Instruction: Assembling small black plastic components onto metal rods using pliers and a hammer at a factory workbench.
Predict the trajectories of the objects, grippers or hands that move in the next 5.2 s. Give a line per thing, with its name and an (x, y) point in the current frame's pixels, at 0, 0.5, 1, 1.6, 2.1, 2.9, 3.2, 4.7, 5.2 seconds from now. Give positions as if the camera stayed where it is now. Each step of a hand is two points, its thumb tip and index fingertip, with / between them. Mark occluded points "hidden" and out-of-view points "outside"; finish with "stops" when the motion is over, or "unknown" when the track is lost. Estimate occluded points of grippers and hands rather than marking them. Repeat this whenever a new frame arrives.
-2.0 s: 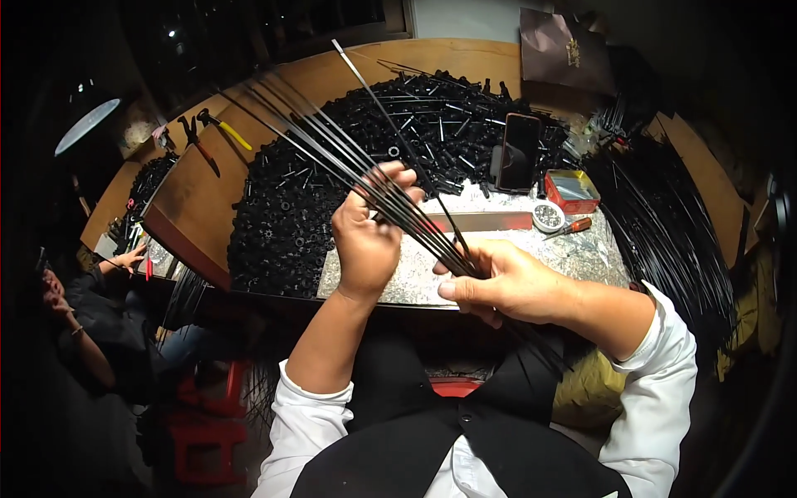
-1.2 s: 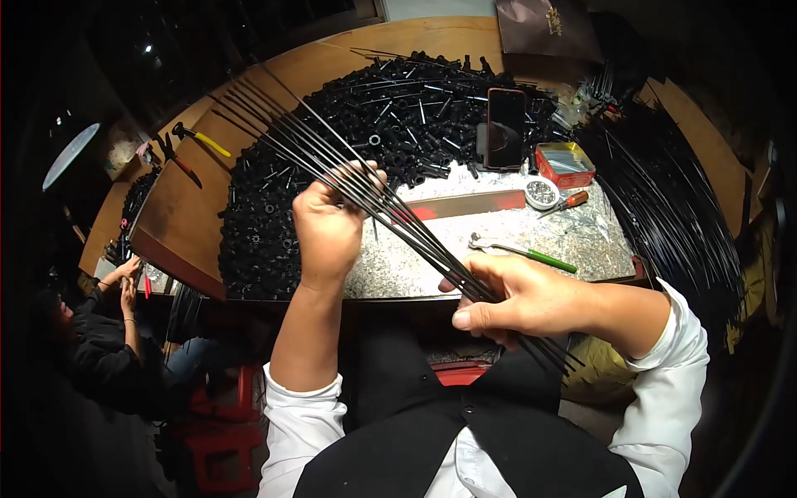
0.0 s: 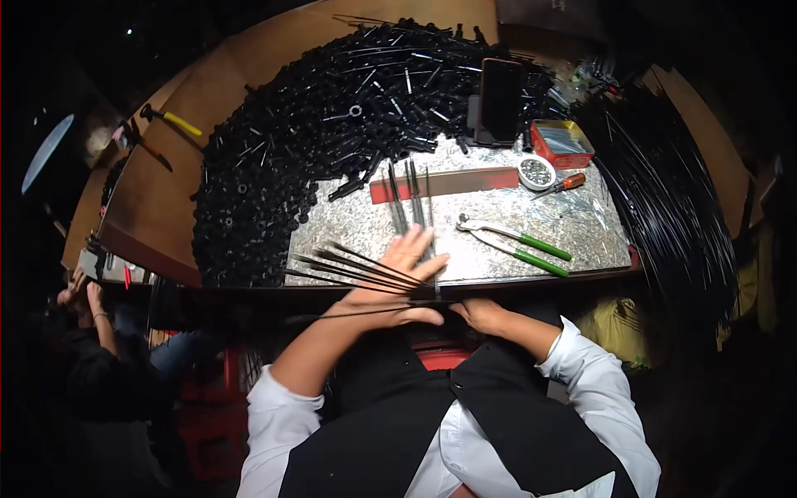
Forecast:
bundle of black metal umbrella ribs: (417, 255) (440, 253) (441, 245) (442, 236) (440, 233) stops
green-handled pliers: (511, 243) (511, 243) (511, 243) (504, 236) (534, 218) stops
left hand: (438, 316)/(445, 258) (455, 306)/(459, 246) (448, 287)/(454, 237) (459, 295)/(460, 239) (454, 297)/(452, 233) (457, 300)/(450, 237) (455, 300)/(450, 236) (439, 287)/(450, 236) (459, 299)/(447, 237)
right hand: (451, 308)/(453, 300) (476, 316)/(472, 298) (466, 299)/(463, 290) (514, 250)/(514, 228) (572, 147)/(571, 144) (577, 133)/(573, 131) (521, 144)/(513, 136) (477, 167)/(457, 157) (467, 169)/(453, 160)

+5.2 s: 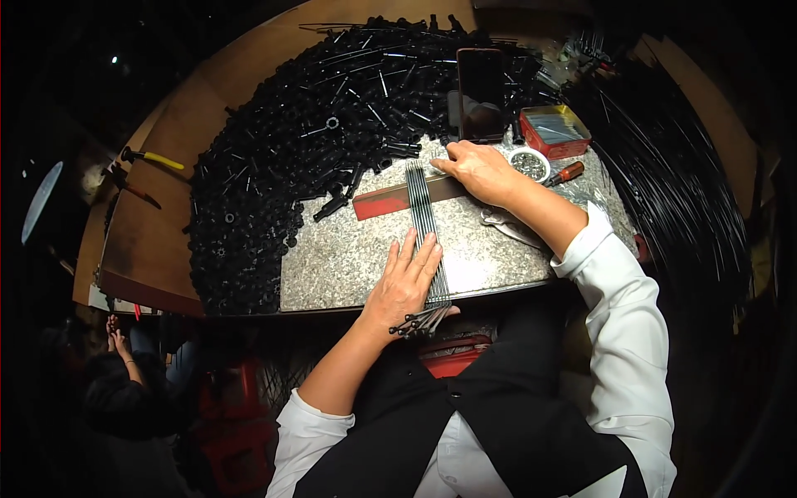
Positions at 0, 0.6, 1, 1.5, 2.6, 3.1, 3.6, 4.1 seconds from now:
left hand: (456, 311)/(438, 247) (455, 311)/(437, 247) (447, 307)/(440, 246) (427, 287)/(444, 248) (453, 305)/(439, 247) (452, 305)/(438, 248) (444, 292)/(442, 247) unknown
right hand: (454, 170)/(438, 162) (460, 162)/(457, 158) (454, 161)/(450, 159) (440, 160)/(436, 151) (502, 146)/(486, 137) (460, 161)/(451, 156) stops

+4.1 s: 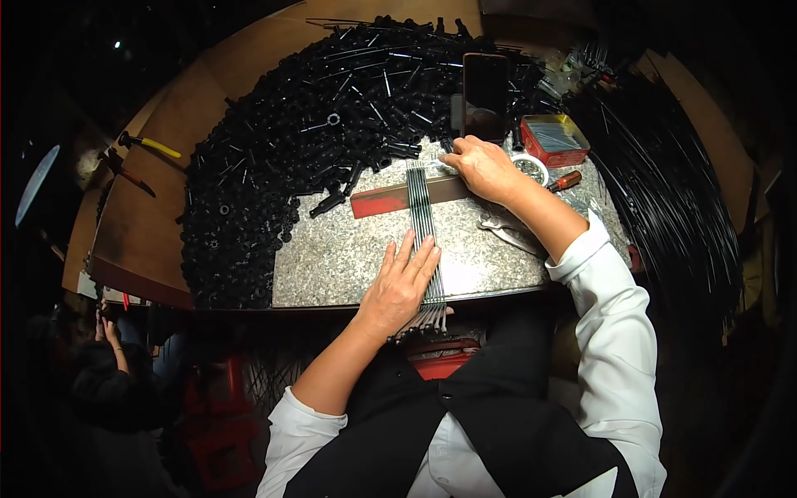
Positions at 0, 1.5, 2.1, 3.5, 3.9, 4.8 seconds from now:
right hand: (458, 164)/(447, 160) (446, 166)/(438, 161) (444, 166)/(432, 159) (455, 163)/(449, 160) (452, 165)/(448, 161) (441, 164)/(431, 159)

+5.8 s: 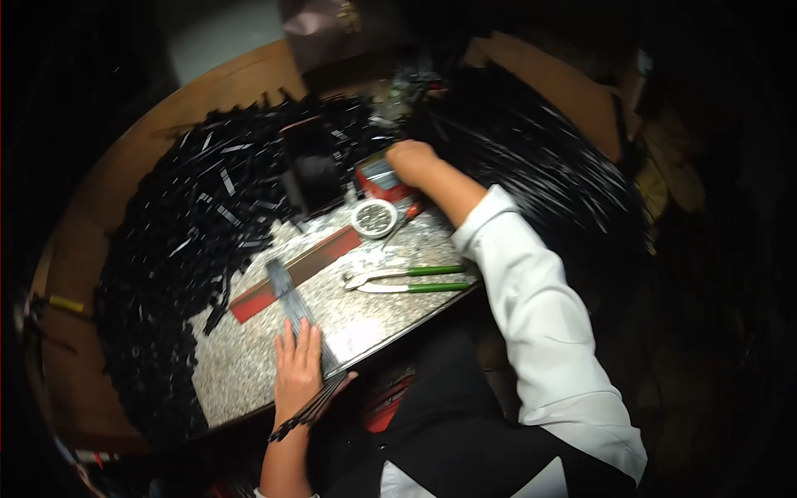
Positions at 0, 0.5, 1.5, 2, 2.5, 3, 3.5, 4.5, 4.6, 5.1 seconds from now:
bundle of black metal umbrella ribs: (305, 324) (300, 326) (314, 364) (309, 382) (308, 381) (307, 385) (307, 384) (318, 380) (314, 347) (282, 390)
left hand: (348, 376)/(314, 328) (338, 376)/(308, 327) (260, 374)/(256, 347) (253, 379)/(250, 355) (248, 372)/(252, 353) (248, 375)/(252, 357) (248, 377)/(252, 358) (286, 384)/(293, 370) (315, 383)/(313, 368) (340, 412)/(315, 383)
right hand: (403, 165)/(399, 165) (395, 167)/(393, 162) (355, 364)/(327, 352) (349, 386)/(338, 379) (347, 386)/(313, 375) (343, 389)/(314, 375) (344, 390)/(319, 373) (357, 373)/(337, 359) (374, 355)/(343, 347) (358, 365)/(308, 377)

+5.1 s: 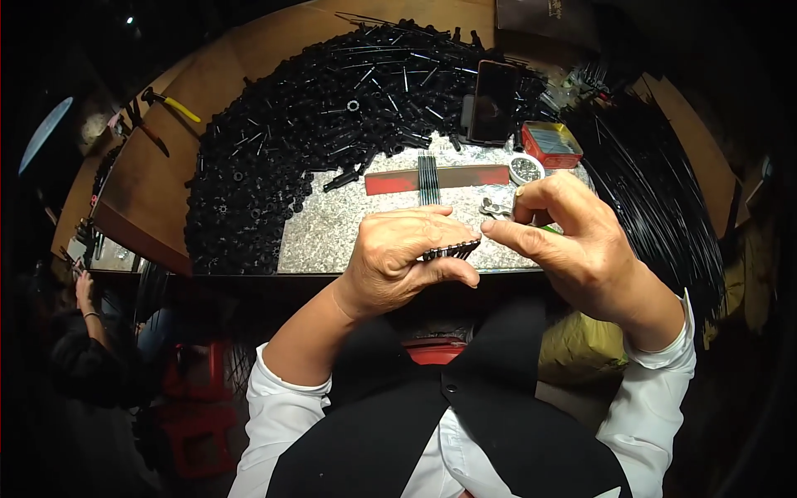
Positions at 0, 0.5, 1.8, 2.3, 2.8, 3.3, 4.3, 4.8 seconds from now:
bundle of black metal umbrella ribs: (433, 237) (433, 234) (404, 178) (422, 259) (536, 179) (455, 246) (444, 287) (433, 283)
short thin silver wire: hidden hidden (452, 297) (492, 287) (549, 120) hidden hidden hidden
short thin silver wire: (479, 235) (433, 253) (470, 284) (500, 288) (558, 116) hidden hidden hidden
left hand: (474, 281)/(470, 243) (479, 297)/(480, 246) (431, 172)/(428, 178) (357, 232)/(368, 231) (445, 308)/(458, 298) (461, 220)/(440, 152) (404, 233)/(397, 209) (419, 236)/(422, 228)
right hand: (524, 239)/(492, 220) (494, 263)/(474, 217) unknown

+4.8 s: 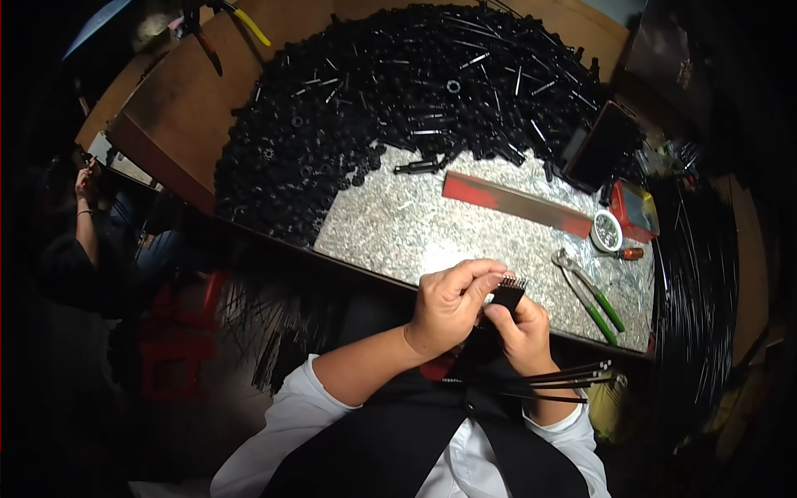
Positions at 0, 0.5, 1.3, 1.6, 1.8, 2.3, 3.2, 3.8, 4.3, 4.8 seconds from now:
small black plastic component: hidden hidden hidden hidden hidden hidden hidden (374, 57) (421, 192) (402, 198)
left hand: (495, 274)/(501, 266) (493, 255)/(477, 204) (359, 98)/(343, 90) (342, 71)/(315, 54) (329, 65)/(301, 56) (369, 79)/(357, 67) (379, 97)/(382, 86) (380, 66)/(375, 56) (429, 203)/(437, 186) (393, 200)/(403, 187)

